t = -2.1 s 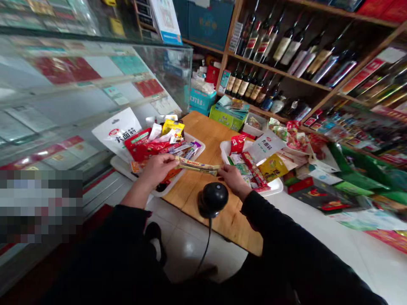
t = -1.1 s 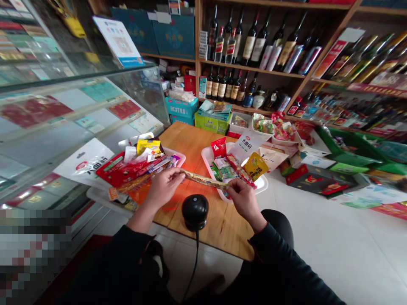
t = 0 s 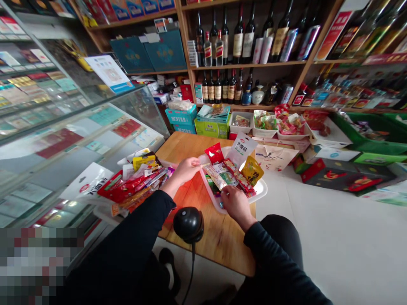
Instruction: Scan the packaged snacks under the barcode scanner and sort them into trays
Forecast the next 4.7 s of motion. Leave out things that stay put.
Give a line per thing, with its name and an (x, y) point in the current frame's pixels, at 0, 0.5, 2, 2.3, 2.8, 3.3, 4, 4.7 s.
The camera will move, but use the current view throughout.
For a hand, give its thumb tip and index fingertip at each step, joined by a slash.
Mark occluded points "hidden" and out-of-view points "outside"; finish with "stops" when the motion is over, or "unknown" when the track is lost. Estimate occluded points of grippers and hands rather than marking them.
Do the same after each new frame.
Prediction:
purple candy stick: (162, 177) (162, 177) (161, 175) (166, 179) (176, 187) (180, 190) (176, 195) (175, 197)
left hand: (203, 166)/(202, 163) (158, 179)/(159, 179) (148, 187)/(150, 186) (148, 188)/(148, 186) (154, 196)/(158, 192) (156, 197)/(161, 195) (151, 199)/(155, 199) (148, 203)/(153, 203)
right hand: (224, 193)/(223, 194) (211, 186)/(210, 187) (171, 164)/(171, 167) (176, 169)/(181, 167) (190, 185)/(187, 182) (191, 189)/(193, 186) (185, 194)/(188, 196) (184, 196)/(186, 196)

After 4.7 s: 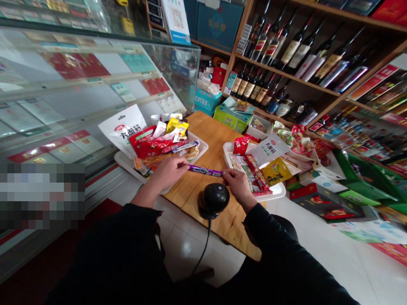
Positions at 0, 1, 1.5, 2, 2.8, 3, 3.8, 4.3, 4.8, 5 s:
purple candy stick: (205, 171) (231, 176) (243, 169) (239, 169) stops
blue and white snack stick: (184, 147) (184, 147) (184, 147) (184, 147) (188, 144) (189, 143) (227, 186) (230, 194) (222, 196) (219, 196)
left hand: (189, 167)/(191, 168) (225, 170)/(225, 167) (245, 157)/(242, 157) (239, 157)/(238, 154) unknown
right hand: (223, 172)/(221, 174) (251, 189)/(248, 186) (259, 186)/(254, 180) (255, 184)/(251, 180) (253, 179)/(248, 177) (256, 179)/(250, 178) (260, 183)/(256, 186) (261, 194)/(256, 191) (249, 193)/(247, 190) (243, 195)/(239, 194)

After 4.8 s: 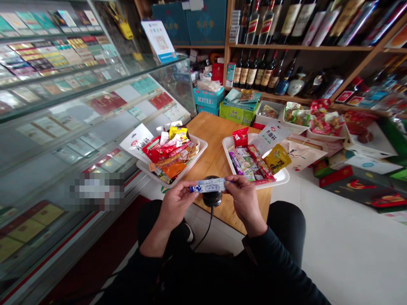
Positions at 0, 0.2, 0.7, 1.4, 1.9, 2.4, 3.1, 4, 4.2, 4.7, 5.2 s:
blue and white snack stick: (208, 186) (206, 186) (211, 188) (215, 170) (218, 168) (217, 171) (222, 167) (249, 164) (252, 165) (255, 165) (257, 168)
left hand: (199, 193)/(197, 185) (197, 193)/(195, 188) (199, 193)/(199, 191) (201, 174)/(201, 173) (207, 170)/(207, 170) (207, 174)/(208, 173) (212, 166)/(212, 164) (252, 153)/(247, 155) (255, 154)/(252, 154) (257, 151)/(255, 150) (210, 165)/(208, 167)
right hand: (224, 181)/(226, 179) (220, 183)/(221, 183) (219, 180)/(224, 179) (223, 170)/(225, 170) (230, 169)/(228, 168) (232, 170)/(227, 169) (235, 169)/(233, 164) (267, 172)/(264, 172) (270, 174)/(267, 171) (272, 178)/(270, 174) (268, 203)/(264, 204)

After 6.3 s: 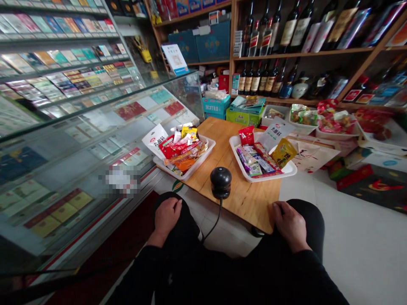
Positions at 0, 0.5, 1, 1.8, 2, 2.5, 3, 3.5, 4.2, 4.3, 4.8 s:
orange snack in clear wrapper: (183, 157) (183, 157) (184, 156) (208, 146) (216, 142) (222, 136) (221, 137) (220, 140) (241, 135) (245, 136) (256, 139)
left hand: (180, 202)/(179, 207) (175, 179)/(175, 181) (173, 162)/(172, 164) (195, 133)/(196, 136) (205, 126)/(204, 125) (230, 147)/(226, 150) (226, 150)/(224, 151) (223, 153)/(222, 155) (242, 146)/(239, 150) (245, 146)/(242, 150) (251, 151)/(248, 153)
right hand: (274, 205)/(274, 206) (279, 205)/(279, 206) (274, 203)/(274, 204) (231, 150)/(229, 139) (233, 146)/(230, 151) (232, 149)/(230, 155) (232, 155)/(232, 158) (231, 158)/(230, 160) (246, 149)/(244, 146) (250, 149)/(248, 145) (259, 151)/(256, 150)

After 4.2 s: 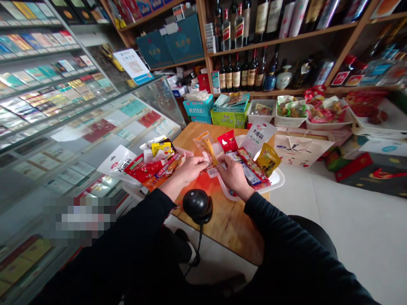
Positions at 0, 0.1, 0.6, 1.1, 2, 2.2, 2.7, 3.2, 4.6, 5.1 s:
orange snack in clear wrapper: (209, 152) (215, 152) (228, 153) (226, 162) stops
small clear packet with pale snack: hidden hidden hidden hidden (176, 157) (177, 155) (193, 163) (194, 162) (185, 172) (186, 172)
left hand: (212, 165)/(211, 169) (217, 164)/(215, 168) (228, 166)/(224, 169) (213, 167)/(209, 171) (179, 161)/(179, 166) (171, 154)/(173, 158) (186, 161)/(187, 165) (187, 162)/(191, 161) (181, 176)/(178, 172) (180, 176)/(178, 174)
right hand: (219, 166)/(218, 162) (224, 165)/(222, 160) (238, 165)/(235, 163) (229, 166)/(228, 166) (208, 168)/(205, 169) (206, 168)/(203, 168) (207, 162)/(209, 160) (205, 164)/(208, 168) (200, 178)/(199, 180) (200, 178)/(200, 182)

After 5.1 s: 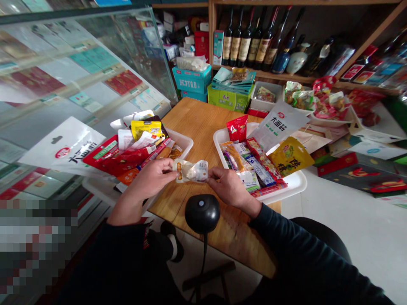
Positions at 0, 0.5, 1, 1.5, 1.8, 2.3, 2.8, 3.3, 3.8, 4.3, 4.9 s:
small clear packet with pale snack: (192, 171) (198, 165) (228, 149) (237, 130) (237, 133) (234, 136) (236, 139) stops
white and red snack pouch: hidden hidden (129, 138) (129, 138) (129, 138) (129, 138) (129, 138) (127, 136) (163, 126) (205, 156) (198, 169)
right hand: (210, 179)/(211, 184) (216, 172)/(215, 173) (243, 151)/(241, 153) (247, 146)/(245, 145) (246, 147)/(243, 147) unknown

